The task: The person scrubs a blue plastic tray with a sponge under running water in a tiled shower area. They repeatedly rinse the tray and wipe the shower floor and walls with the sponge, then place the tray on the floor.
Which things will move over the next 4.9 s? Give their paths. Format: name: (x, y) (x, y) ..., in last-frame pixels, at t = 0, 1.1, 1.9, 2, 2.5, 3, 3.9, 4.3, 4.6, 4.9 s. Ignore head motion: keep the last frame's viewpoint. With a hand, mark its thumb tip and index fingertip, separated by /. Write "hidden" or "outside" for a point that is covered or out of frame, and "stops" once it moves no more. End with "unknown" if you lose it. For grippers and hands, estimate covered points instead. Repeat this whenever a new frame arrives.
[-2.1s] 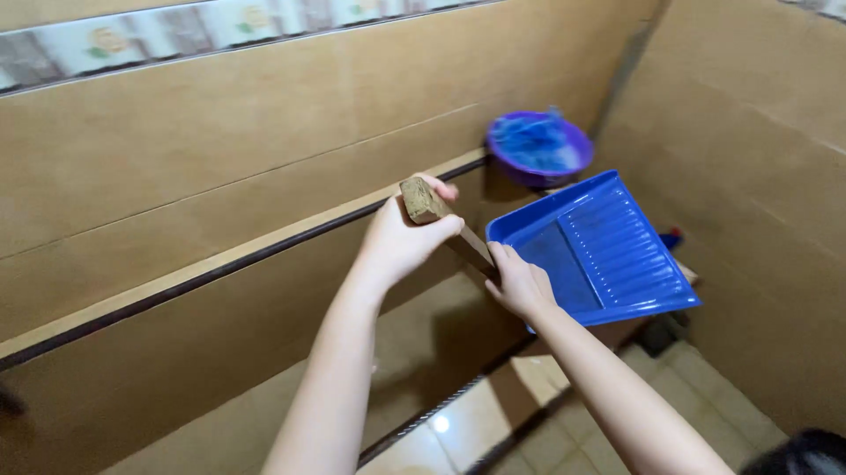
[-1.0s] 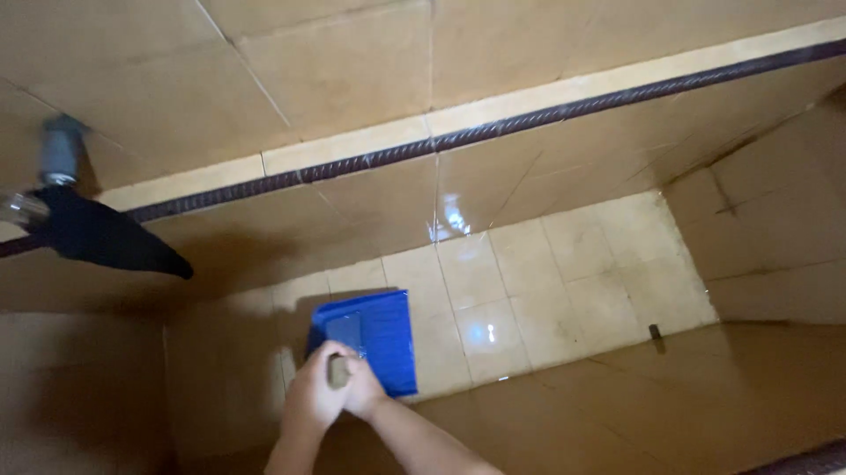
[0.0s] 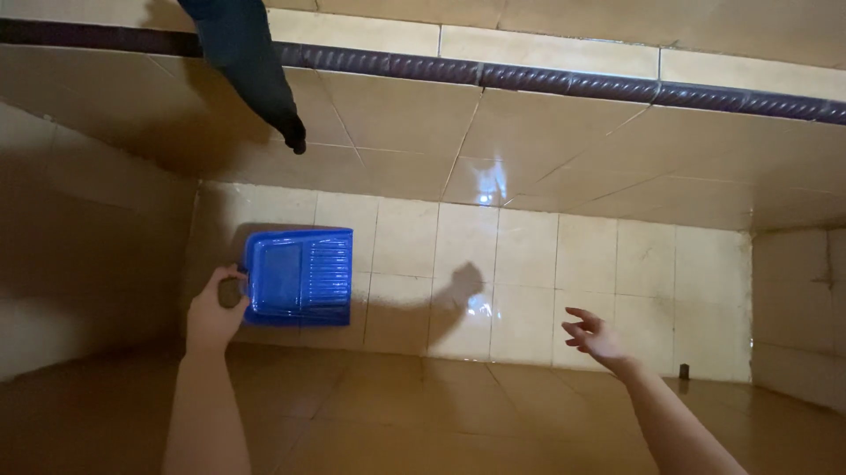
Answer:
blue dustpan with wooden handle: (299, 277) (418, 285) (409, 293) (423, 293) (457, 290) (409, 278) (347, 298) (424, 286) (455, 274) (500, 273)
left hand: (250, 295)/(238, 279) (367, 295)/(362, 280) (342, 315)/(340, 297) (360, 317)/(357, 298) (396, 307)/(392, 290) (309, 298)/(304, 280) (270, 326)/(261, 311) (354, 313)/(348, 299) (390, 305)/(386, 286) (451, 301)/(444, 283)
right hand: (563, 324)/(565, 310) (585, 334)/(589, 312) (648, 280)/(675, 253) (656, 282)/(684, 255) (706, 321)/(735, 292) (719, 344)/(743, 314) (619, 345)/(622, 312) (593, 345)/(597, 315) (469, 355)/(481, 318) (423, 316)/(442, 284)

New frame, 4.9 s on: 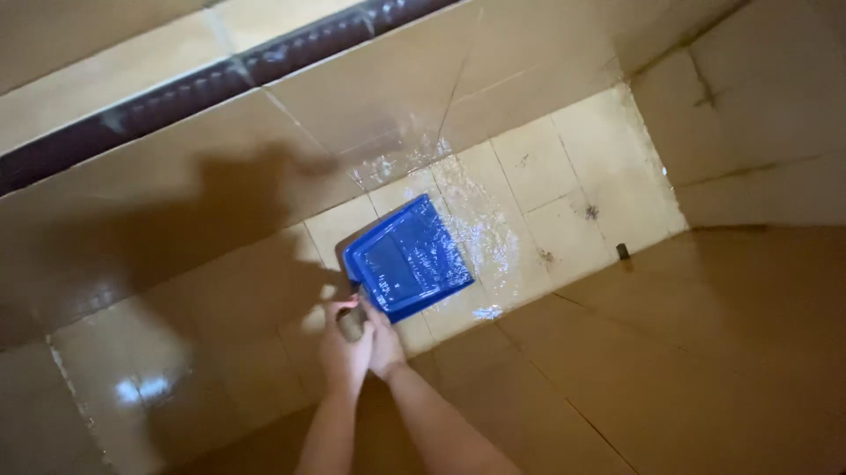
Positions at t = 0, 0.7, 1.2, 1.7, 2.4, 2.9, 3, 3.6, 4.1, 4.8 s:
blue dustpan with wooden handle: (407, 260) (470, 218) (513, 224) (675, 302) hidden outside outside outside outside outside
left hand: (369, 321)/(350, 307) (455, 269)/(437, 254) (437, 284)/(419, 266) (547, 336)/(521, 304) unknown
right hand: (354, 346)/(358, 301) (424, 266)/(424, 251) (431, 271)/(430, 253) (498, 299)/(494, 264) unknown

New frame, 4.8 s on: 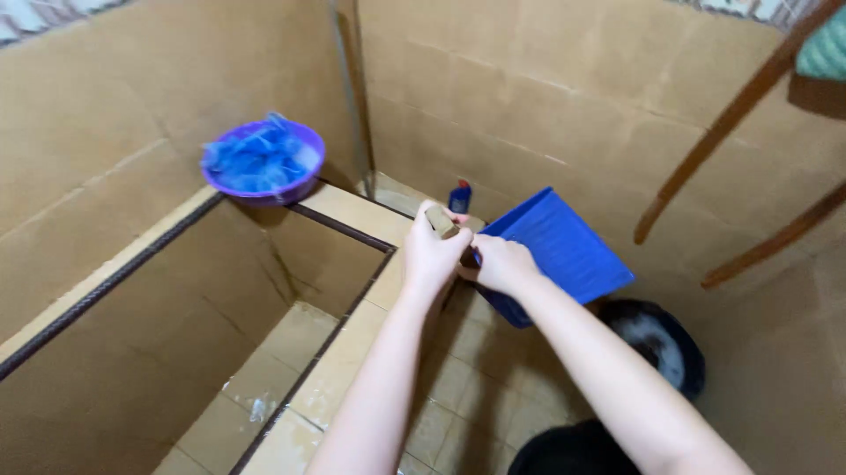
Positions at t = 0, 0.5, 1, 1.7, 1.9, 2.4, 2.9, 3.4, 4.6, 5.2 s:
blue dustpan with wooden handle: (553, 255) (278, 366) outside outside outside outside outside (195, 472) (128, 427) (465, 351)
left hand: (462, 229)/(446, 221) (0, 324)/outside outside outside outside outside outside outside outside (334, 332)/(284, 315)
right hand: (462, 275)/(468, 246) (359, 271)/(364, 195) outside/(62, 453) outside outside outside outside outside outside (371, 355)/(380, 330)

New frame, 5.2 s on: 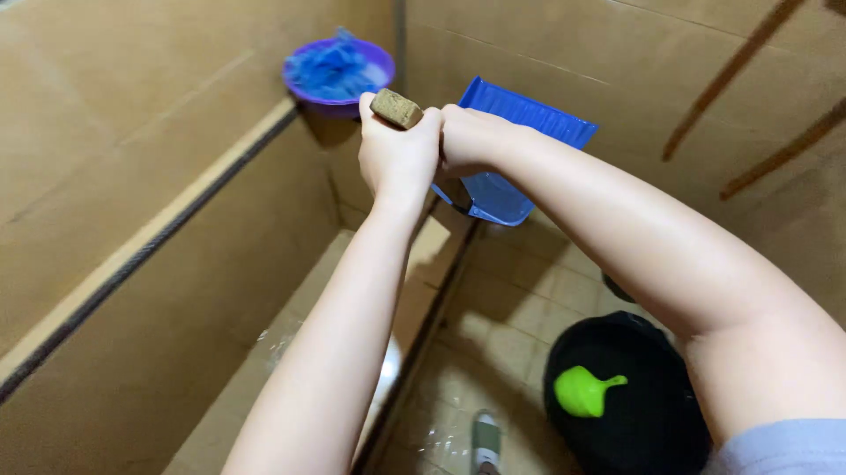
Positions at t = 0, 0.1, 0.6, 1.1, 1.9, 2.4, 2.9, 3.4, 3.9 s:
blue dustpan with wooden handle: (513, 148) (565, 145) (617, 180) (610, 169) (620, 139) (611, 95) (307, 207) (120, 296) (161, 416)
left hand: (435, 115)/(396, 110) (488, 110)/(452, 105) (559, 179)/(538, 178) (538, 183)/(521, 190) (534, 164)/(518, 171) (501, 92)/(483, 84) (102, 159)/(90, 154) outside (93, 421)/(68, 429)
right hand: (436, 175)/(441, 160) (485, 171)/(487, 158) (560, 218)/(552, 213) (550, 207)/(542, 210) (552, 187)/(546, 182) (488, 141)/(490, 107) (207, 240)/(186, 194) (70, 360)/(46, 329) (112, 470)/(107, 434)

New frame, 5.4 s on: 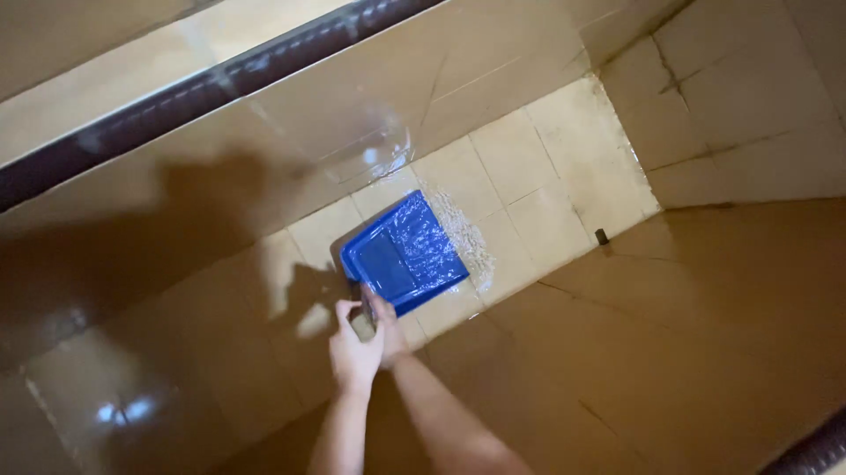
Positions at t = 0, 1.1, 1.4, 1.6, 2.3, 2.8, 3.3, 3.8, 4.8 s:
blue dustpan with wooden handle: (404, 255) (510, 191) (520, 232) (552, 267) hidden outside outside outside outside
left hand: (381, 316)/(356, 303) (439, 264)/(420, 251) (452, 285)/(425, 272) (474, 304)/(445, 296) unknown
right hand: (362, 319)/(370, 284) (433, 259)/(433, 236) (437, 285)/(437, 262) (452, 310)/(450, 272) outside outside outside outside outside

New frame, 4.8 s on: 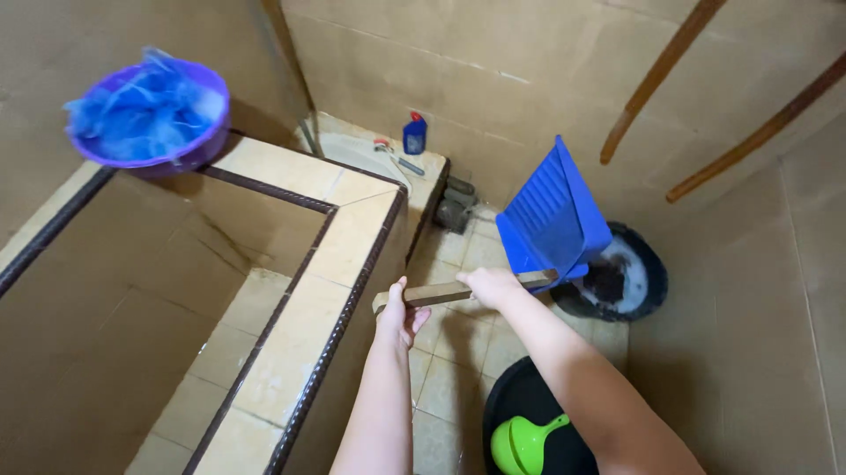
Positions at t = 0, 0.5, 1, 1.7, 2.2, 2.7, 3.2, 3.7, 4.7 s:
blue dustpan with wooden handle: (553, 224) (467, 241) outside outside outside outside outside outside outside
left hand: (403, 276)/(413, 292) (232, 259)/(230, 255) outside outside outside outside outside outside outside
right hand: (471, 290)/(461, 284) (366, 295)/(359, 264) outside outside outside outside outside outside outside

